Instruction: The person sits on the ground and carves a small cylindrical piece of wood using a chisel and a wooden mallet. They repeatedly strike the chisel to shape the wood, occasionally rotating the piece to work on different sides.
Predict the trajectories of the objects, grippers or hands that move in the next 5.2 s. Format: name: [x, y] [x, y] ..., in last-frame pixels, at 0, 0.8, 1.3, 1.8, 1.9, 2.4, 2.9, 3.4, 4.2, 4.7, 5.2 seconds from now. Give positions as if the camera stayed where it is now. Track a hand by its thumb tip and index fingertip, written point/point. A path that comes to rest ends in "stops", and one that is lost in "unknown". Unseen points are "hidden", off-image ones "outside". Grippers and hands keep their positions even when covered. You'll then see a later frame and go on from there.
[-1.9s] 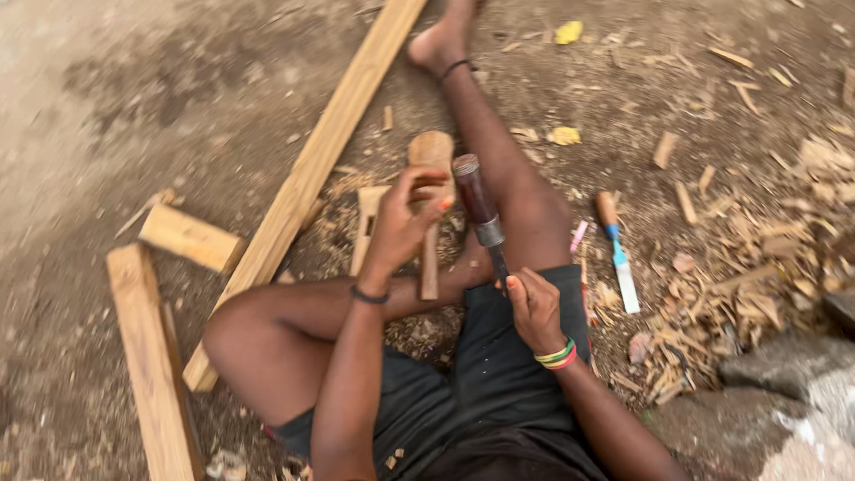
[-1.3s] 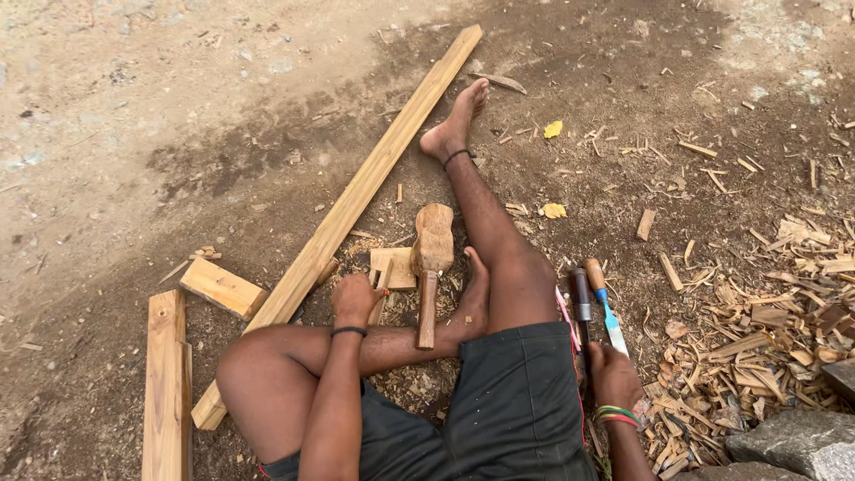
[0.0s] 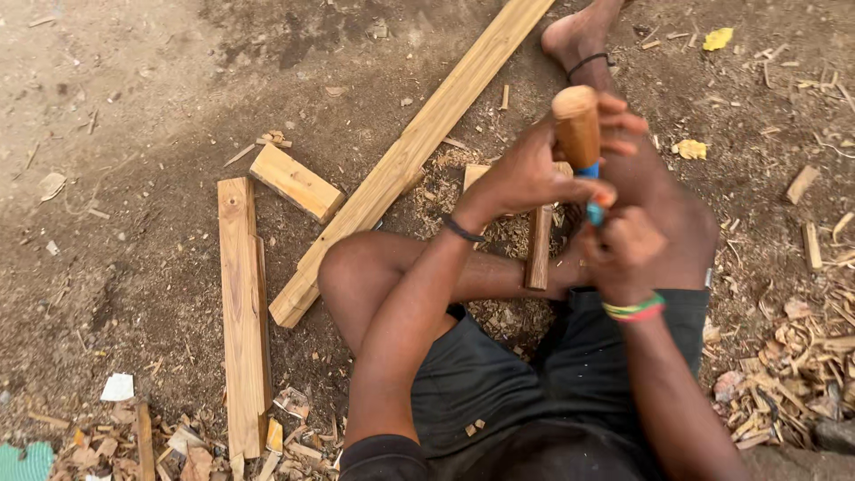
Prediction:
chisel with light wooden handle and blue collar: [584, 154] [562, 203] [496, 232] [508, 216] [522, 206] [592, 229] [622, 228] [602, 217] [613, 210] [617, 217] [607, 217]
wooden mallet: [542, 220] [542, 220] [542, 220] [552, 211] [560, 214] [570, 194] [571, 192] [567, 181] [564, 177] [651, 183] [738, 217]
left hand: [602, 191]/[603, 106] [572, 221]/[571, 191] [532, 233]/[522, 216] [541, 216]/[531, 205] [550, 210]/[542, 197] [590, 252]/[600, 224] [619, 240]/[622, 204] [600, 234]/[606, 193] [612, 231]/[618, 189] [609, 237]/[618, 195] [602, 239]/[613, 201]
right hand: [592, 226]/[609, 241] [577, 250]/[580, 258] [540, 254]/[578, 226] [554, 233]/[568, 233] [544, 249]/[569, 234] [603, 216]/[622, 197] [574, 231]/[574, 229] [563, 233]/[567, 231] [554, 239]/[566, 232] [615, 219]/[651, 193] [681, 252]/[751, 237]

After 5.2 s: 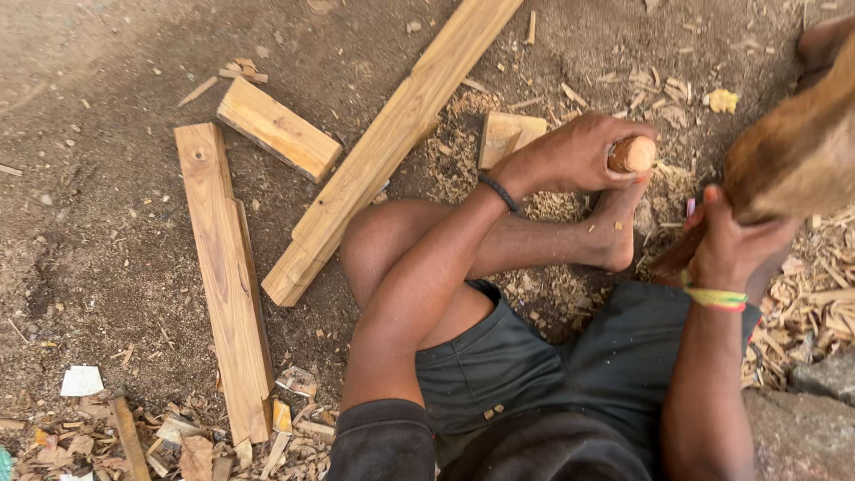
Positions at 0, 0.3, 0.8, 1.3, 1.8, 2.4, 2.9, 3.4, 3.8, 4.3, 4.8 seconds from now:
chisel with light wooden handle and blue collar: [631, 155] [624, 151] [631, 151] [617, 158] [625, 114] [630, 160] [608, 133] [602, 155] [586, 143] [564, 127] [539, 108]
wooden mallet: [782, 167] [820, 215] [807, 256] [718, 189] [781, 190] [742, 182] [774, 193] [721, 174] [693, 181] [696, 177] outside
left hand: [634, 188]/[652, 141] [632, 183]/[649, 139] [638, 184]/[652, 137] [624, 187]/[636, 155] [637, 147]/[641, 98] [636, 192]/[653, 149] [619, 169]/[631, 136] [617, 184]/[624, 148] [614, 182]/[630, 132] [601, 180]/[609, 144] [584, 143]/[562, 128]
right hand: [709, 202]/[786, 188] [784, 200]/[835, 190] [825, 241]/[809, 248] [690, 224]/[806, 195] [737, 213]/[782, 198] [696, 224]/[804, 205] [719, 228]/[785, 212] [708, 208]/[824, 170] [714, 206]/[802, 161] [732, 189]/[807, 133] [770, 180]/outside

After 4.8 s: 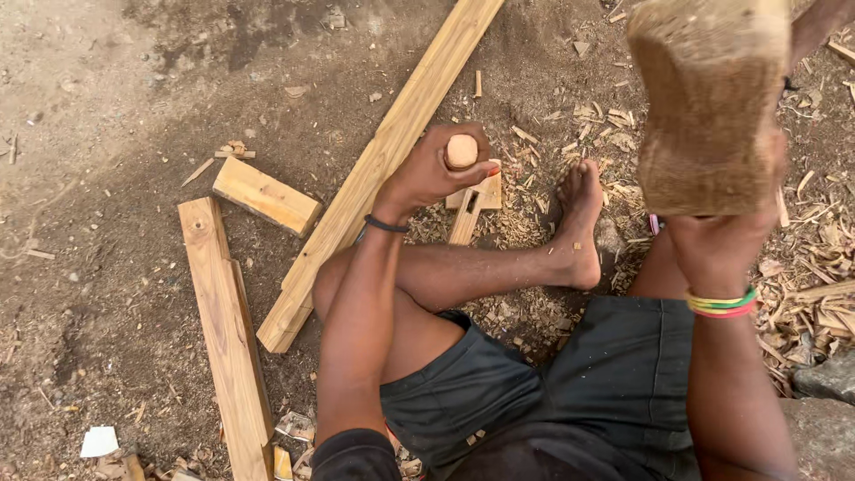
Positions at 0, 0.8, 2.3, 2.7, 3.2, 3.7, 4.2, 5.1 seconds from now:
chisel with light wooden handle and blue collar: [461, 151] [520, 156] hidden [524, 155] [489, 139] [507, 151] [523, 169] hidden
wooden mallet: [708, 127] [533, 132] stops
left hand: [503, 172]/[485, 164] [536, 178]/[541, 146] [536, 171]/[531, 151] [528, 181]/[534, 152] [521, 161]/[514, 145] [532, 171]/[530, 147] [533, 190]/[537, 171] [512, 200]/[515, 167]
right hand: [660, 180]/[745, 142] [587, 140]/[586, 132] [458, 86]/[454, 106] [430, 123]/[463, 137] [581, 36]/[530, 65] [577, 51]/[527, 86] [632, 43]/[586, 54] [426, 109]/[447, 110]

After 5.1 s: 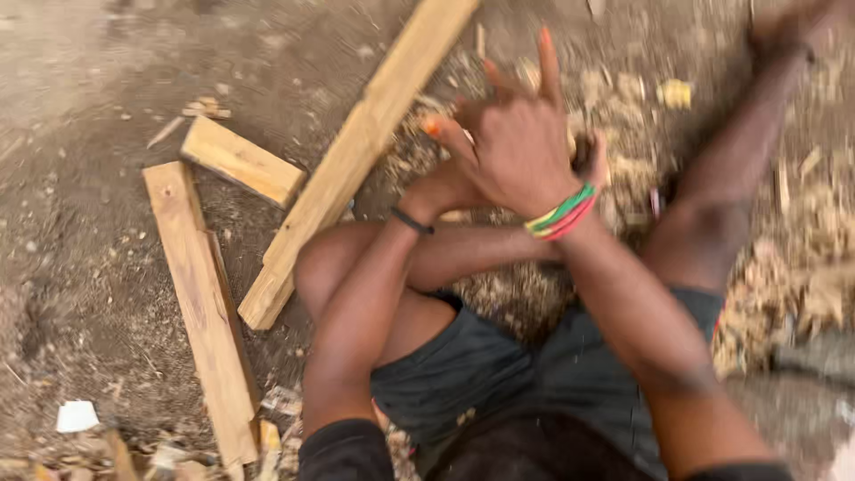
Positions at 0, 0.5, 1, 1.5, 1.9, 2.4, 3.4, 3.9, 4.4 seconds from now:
chisel with light wooden handle and blue collar: hidden hidden [490, 143] [473, 163] [473, 174] [487, 171] [499, 157] [522, 181] [523, 180]
left hand: [518, 214]/[522, 176] [478, 206]/[477, 180] [520, 173]/[513, 151] [505, 179]/[487, 174] [508, 183]/[491, 180] [524, 182]/[504, 173] [541, 182]/[519, 171] [549, 204]/[534, 183] [543, 204]/[535, 178]
right hand: [435, 124]/[456, 120] [394, 146]/[444, 161] [532, 116]/[503, 126] [470, 182]/[474, 144] [476, 157]/[485, 132] [475, 164]/[474, 130] [554, 172]/[560, 146] [557, 168]/[563, 144] [582, 126]/[590, 100]

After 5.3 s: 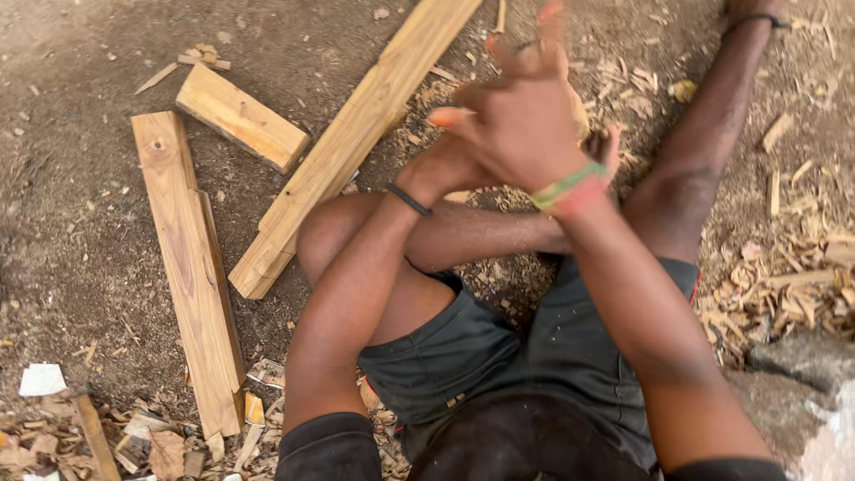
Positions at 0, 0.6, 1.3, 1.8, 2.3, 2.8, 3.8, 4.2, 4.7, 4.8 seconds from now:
chisel with light wooden handle and blue collar: [473, 132] [431, 110] [475, 118] [517, 130] [518, 120] [534, 115] [517, 121] [509, 124] [518, 132] [519, 149]
left hand: [516, 180]/[521, 146] [483, 122]/[462, 121] [521, 146]/[499, 138] [556, 146]/[533, 133] [557, 138]/[532, 127] [557, 139]/[548, 118] [502, 180]/[501, 157] [540, 135]/[525, 124] [550, 141]/[536, 129] [540, 160]/[528, 145]
right hand: [435, 115]/[464, 92] [588, 104]/[555, 99] [657, 5]/outside [576, 12]/outside [583, 8]/[560, 15] [530, 67]/[526, 77] [467, 82]/[451, 97] [546, 5]/[504, 18] outside outside

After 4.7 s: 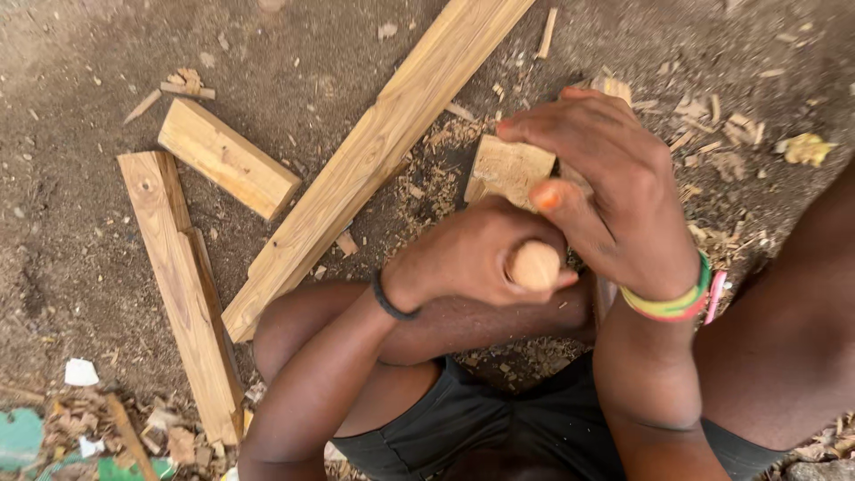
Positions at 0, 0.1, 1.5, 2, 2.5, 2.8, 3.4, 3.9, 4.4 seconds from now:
chisel with light wooden handle and blue collar: [533, 266] [531, 280] [520, 264] hidden hidden hidden [386, 239] [336, 160] [422, 151]
left hand: [571, 293]/[557, 268] [556, 300]/[548, 271] [558, 293]/[538, 261] [534, 280]/[539, 251] [530, 261]/[545, 226] [521, 235]/[533, 201] [446, 213]/[410, 199] [443, 149]/[426, 102] [438, 157]/[418, 115]
right hand: [530, 184]/[513, 126] [545, 274]/[506, 164] [523, 184]/[506, 127] [393, 282]/[415, 199] [371, 352]/[394, 253] [385, 331]/[378, 248] [765, 235]/[683, 164] [662, 283]/[691, 240] outside/[848, 387]

